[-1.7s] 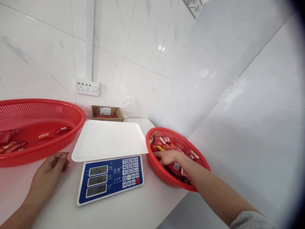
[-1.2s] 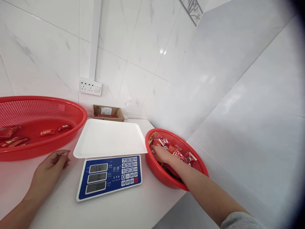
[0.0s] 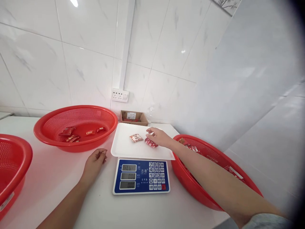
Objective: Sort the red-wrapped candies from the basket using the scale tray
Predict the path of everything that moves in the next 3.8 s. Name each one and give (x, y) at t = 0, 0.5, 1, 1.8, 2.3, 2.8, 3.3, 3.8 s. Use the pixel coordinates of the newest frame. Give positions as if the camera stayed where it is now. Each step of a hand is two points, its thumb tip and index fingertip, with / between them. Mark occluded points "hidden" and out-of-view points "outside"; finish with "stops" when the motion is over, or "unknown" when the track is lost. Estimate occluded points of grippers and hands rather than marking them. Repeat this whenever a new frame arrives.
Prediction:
left hand: (108, 150)/(108, 152) (109, 151)/(109, 154) (110, 152)/(111, 154) (110, 154)/(111, 155) (111, 155)/(111, 156) stops
right hand: (147, 135)/(146, 132) (139, 140)/(133, 132) (139, 136)/(137, 134) (146, 140)/(144, 136) (149, 142)/(146, 141) (168, 138)/(166, 139) unknown

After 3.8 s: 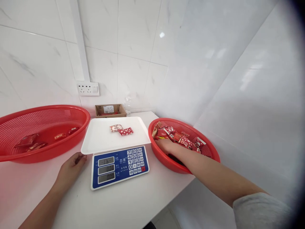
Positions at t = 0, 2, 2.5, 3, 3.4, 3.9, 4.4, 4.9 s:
square red packet with gold print: hidden hidden hidden hidden hidden hidden (134, 122) (113, 138)
small red candy with cartoon face: hidden hidden hidden hidden (158, 132) (159, 138) (135, 130) (121, 134)

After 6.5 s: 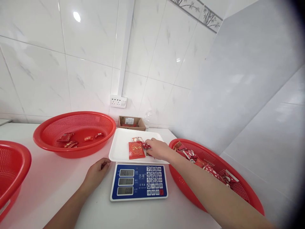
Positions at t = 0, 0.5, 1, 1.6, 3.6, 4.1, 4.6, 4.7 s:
small red candy with cartoon face: (149, 154) (151, 151) (154, 149) stops
left hand: (110, 162)/(111, 164) (111, 162)/(112, 164) (110, 162)/(111, 165) (112, 163)/(112, 164) (112, 163)/(111, 158) (111, 162)/(111, 160) (107, 157)/(107, 157) (104, 152)/(102, 153)
right hand: (148, 150)/(145, 144) (140, 152)/(136, 145) (155, 148)/(155, 146) unknown

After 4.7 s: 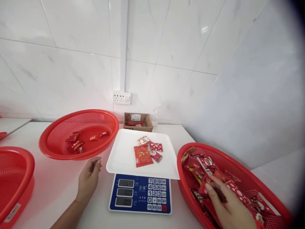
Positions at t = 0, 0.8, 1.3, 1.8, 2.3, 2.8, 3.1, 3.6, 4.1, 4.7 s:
red candy packet with black and white picture: (205, 184) (154, 180) (157, 187) (149, 183) (147, 185) (146, 180) (148, 176) (143, 182) (147, 189) (146, 191)
left hand: (101, 161)/(102, 159) (160, 183)/(155, 189) (157, 178)/(154, 190) (156, 182)/(151, 196) (144, 176)/(149, 192) (146, 186)/(143, 179) (147, 174)/(140, 176) (148, 175)/(149, 188) (152, 180)/(147, 193) (147, 175)/(139, 191)
right hand: (209, 184)/(207, 177) (158, 188)/(155, 194) (157, 196)/(158, 208) (150, 194)/(149, 205) (149, 187)/(141, 200) (154, 177)/(143, 197) (157, 180)/(144, 180) (143, 186)/(136, 184) (144, 192)/(134, 181) (146, 181)/(145, 195)

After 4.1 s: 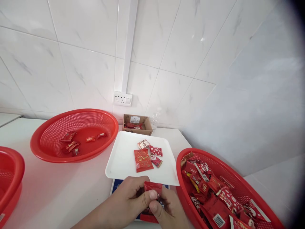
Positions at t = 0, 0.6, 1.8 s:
red candy packet with black and white picture: (152, 199) (151, 201) (153, 185)
left hand: (158, 190)/(151, 203) (153, 184)/(144, 200) (154, 185)/(147, 198)
right hand: (149, 202)/(137, 189) (151, 190)/(148, 204) (157, 186)/(153, 189)

